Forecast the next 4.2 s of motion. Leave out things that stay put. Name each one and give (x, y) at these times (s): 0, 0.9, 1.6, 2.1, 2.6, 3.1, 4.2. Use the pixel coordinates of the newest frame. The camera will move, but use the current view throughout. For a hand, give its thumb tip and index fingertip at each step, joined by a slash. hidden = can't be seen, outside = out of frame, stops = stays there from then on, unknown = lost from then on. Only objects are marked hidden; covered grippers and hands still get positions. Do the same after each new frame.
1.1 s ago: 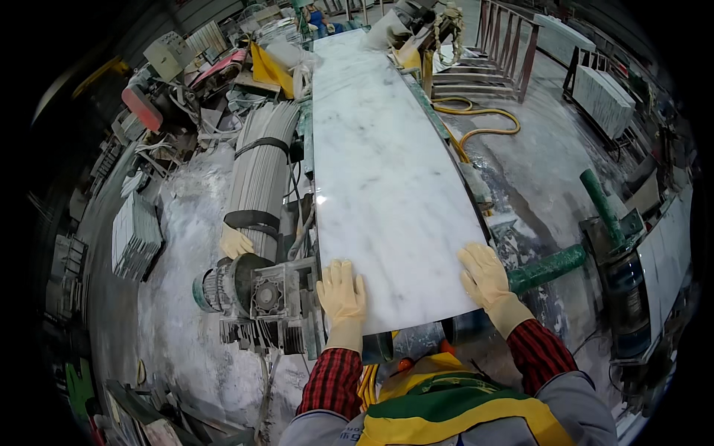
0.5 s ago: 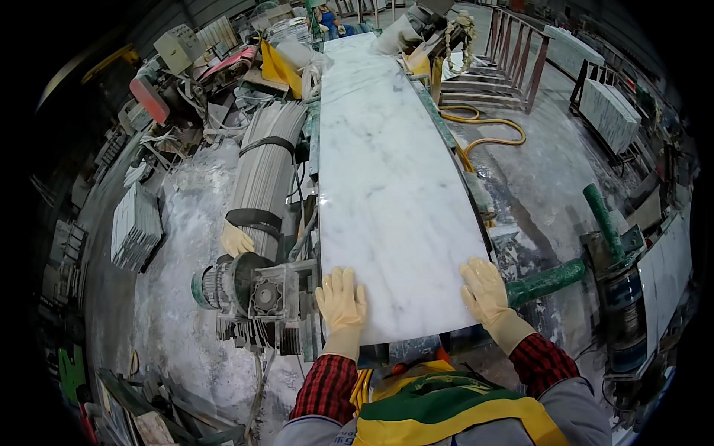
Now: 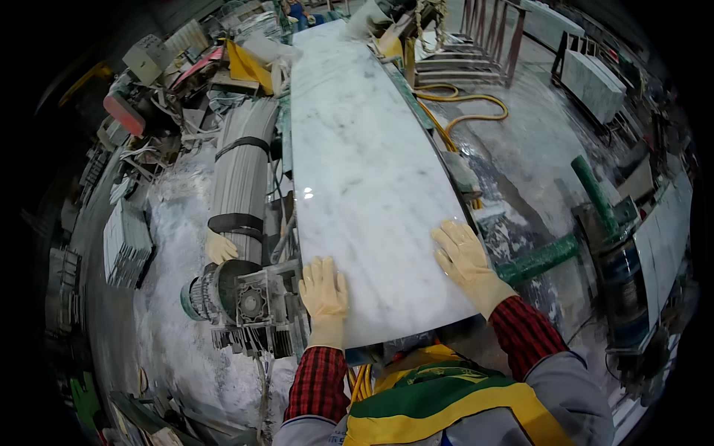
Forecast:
long white marble slab: (364, 167) (366, 179) (368, 181) (368, 186) (368, 189) (370, 193) (373, 201)
left hand: (341, 275)/(328, 259) (336, 278)/(324, 260) (338, 282)/(325, 265) (338, 285)/(326, 268) (339, 288)/(326, 272) (340, 291)/(327, 275) (341, 298)/(329, 282)
right hand: (441, 254)/(438, 233) (441, 255)/(437, 234) (441, 261)/(439, 239) (444, 264)/(442, 243) (445, 267)/(442, 246) (447, 271)/(444, 250) (451, 281)/(450, 264)

